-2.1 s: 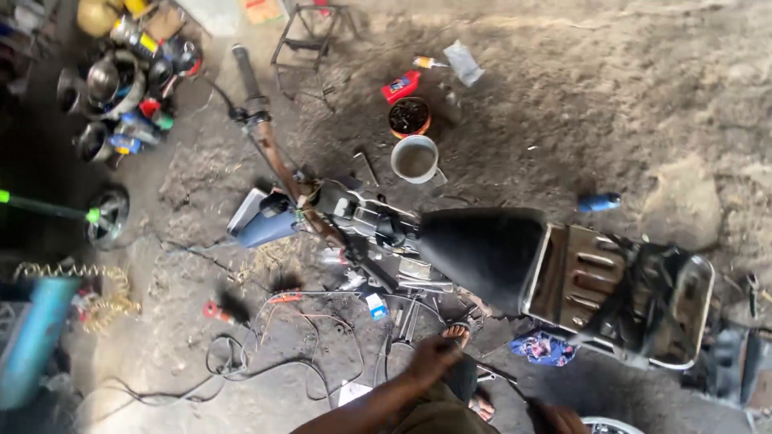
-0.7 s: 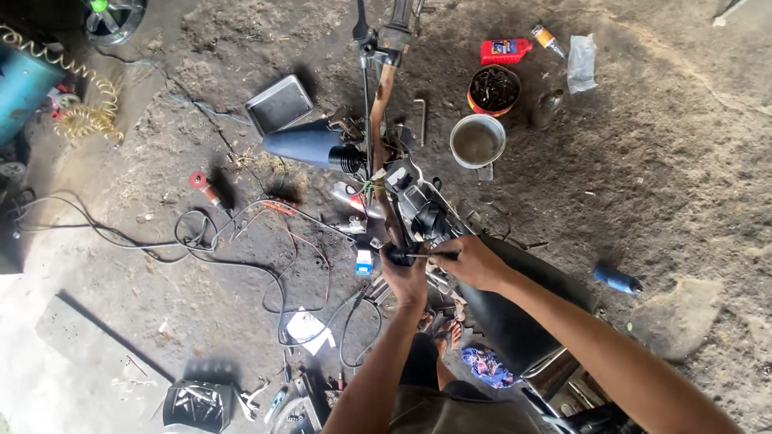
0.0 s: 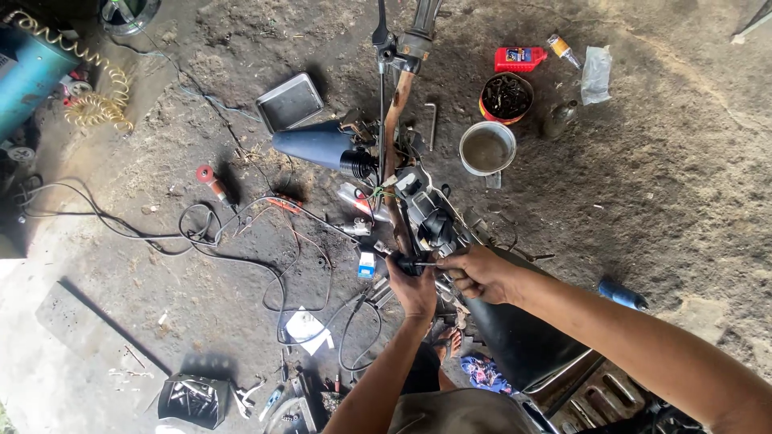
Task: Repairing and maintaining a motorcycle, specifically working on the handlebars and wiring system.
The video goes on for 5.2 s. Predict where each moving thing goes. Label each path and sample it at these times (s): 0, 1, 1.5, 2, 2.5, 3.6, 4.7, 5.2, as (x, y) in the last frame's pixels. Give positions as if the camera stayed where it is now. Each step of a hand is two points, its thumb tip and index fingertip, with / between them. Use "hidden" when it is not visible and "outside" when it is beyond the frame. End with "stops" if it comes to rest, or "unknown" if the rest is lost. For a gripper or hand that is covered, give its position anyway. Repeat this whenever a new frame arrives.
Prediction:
metal T-handle socket wrench: (434, 264) (440, 256) (441, 256) (419, 263) (411, 261) (400, 247) stops
left hand: (432, 255)/(408, 256) (434, 255)/(407, 253) (424, 264)/(391, 250) (394, 290)/(385, 262) (368, 288)/(376, 264) (391, 265)/(395, 239) stops
right hand: (441, 263)/(445, 268) (455, 245)/(477, 221) (441, 257)/(440, 246) (440, 262)/(436, 260) (417, 263)/(421, 258) (408, 251)/(416, 246) (407, 248)/(405, 244) (407, 247)/(406, 241)

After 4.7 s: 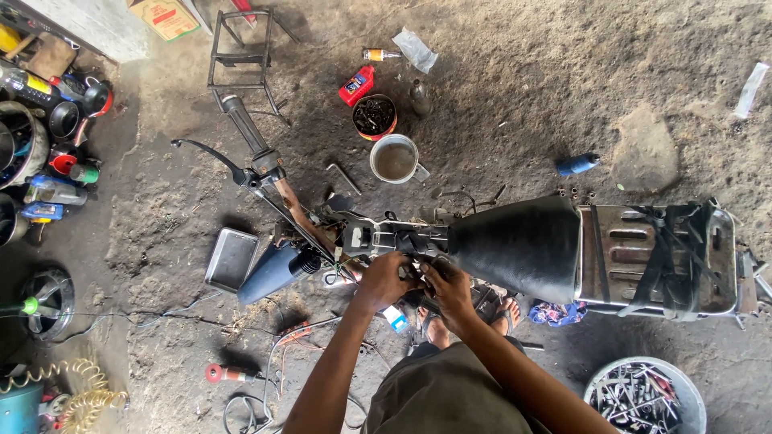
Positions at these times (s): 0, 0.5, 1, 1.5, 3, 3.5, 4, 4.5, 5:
metal T-handle socket wrench: (419, 270) (421, 271) (441, 271) (449, 271) (443, 299) stops
left hand: (421, 286)/(413, 273) (422, 290)/(415, 270) (403, 295)/(408, 290) (400, 309)/(382, 304) (393, 284)/(409, 284) stops
right hand: (423, 266)/(420, 266) (423, 265)/(419, 263) (447, 258)/(445, 255) (453, 263)/(448, 267) (457, 300)/(455, 294) (449, 302)/(446, 298) (448, 303)/(454, 285) (451, 300)/(452, 289) (446, 302)/(449, 293)

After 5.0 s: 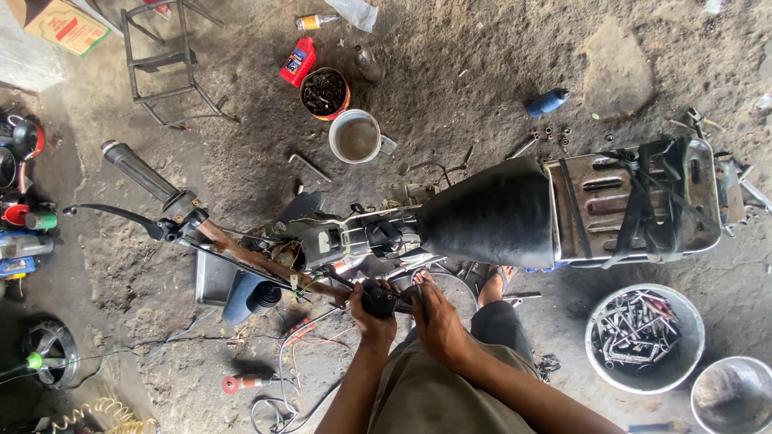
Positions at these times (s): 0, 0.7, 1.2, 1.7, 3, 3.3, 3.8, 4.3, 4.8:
metal T-handle socket wrench: (408, 292) (408, 295) (401, 291) hidden (398, 280) (399, 272) (398, 283) stops
right hand: (414, 300)/(415, 289) (410, 313)/(408, 296) (413, 306)/(412, 299) (409, 305)/(409, 302) (413, 275)/(401, 279) (415, 292)/(403, 267) (394, 295)/(392, 275) (400, 293)/(401, 284) (397, 294)/(401, 281)

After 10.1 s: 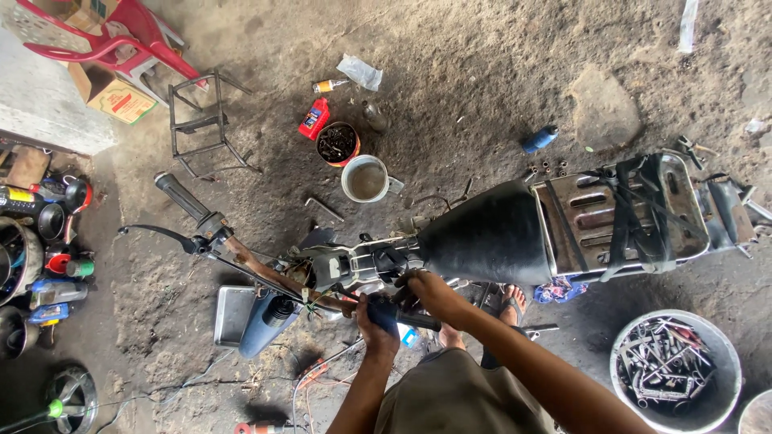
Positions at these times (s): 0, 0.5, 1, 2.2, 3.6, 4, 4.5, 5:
right hand: (407, 282)/(401, 287) (391, 303)/(384, 279) (423, 273)/(414, 251) (410, 277)/(407, 270) (417, 261)/(404, 267) (409, 281)/(414, 282) (401, 306)/(396, 274) (414, 271)/(405, 274)

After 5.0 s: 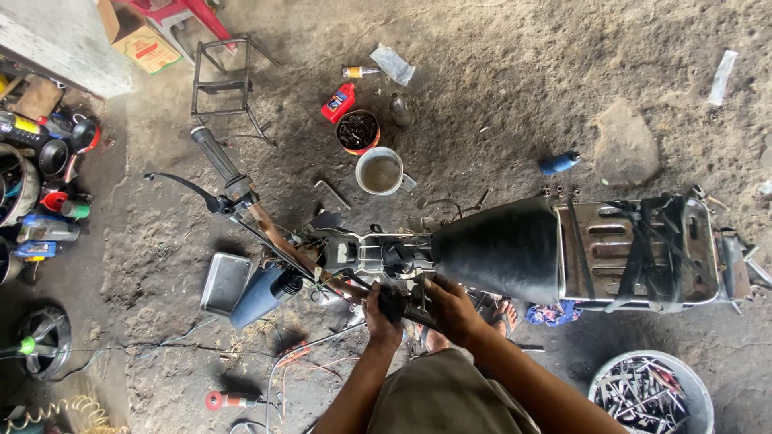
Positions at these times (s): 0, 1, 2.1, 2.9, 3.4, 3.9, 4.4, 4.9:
left hand: (375, 285)/(385, 289) (375, 285)/(385, 287) (374, 286)/(387, 288) (375, 286)/(386, 290) (376, 286)/(388, 290) (373, 288)/(388, 289) (375, 297)/(389, 289) (374, 302)/(390, 289)
right hand: (431, 279)/(420, 280) (434, 292)/(427, 281) (411, 295)/(412, 285) (416, 295)/(415, 287) (417, 296)/(419, 289) (416, 294)/(419, 282) (409, 290)/(416, 282) (411, 286)/(416, 281)

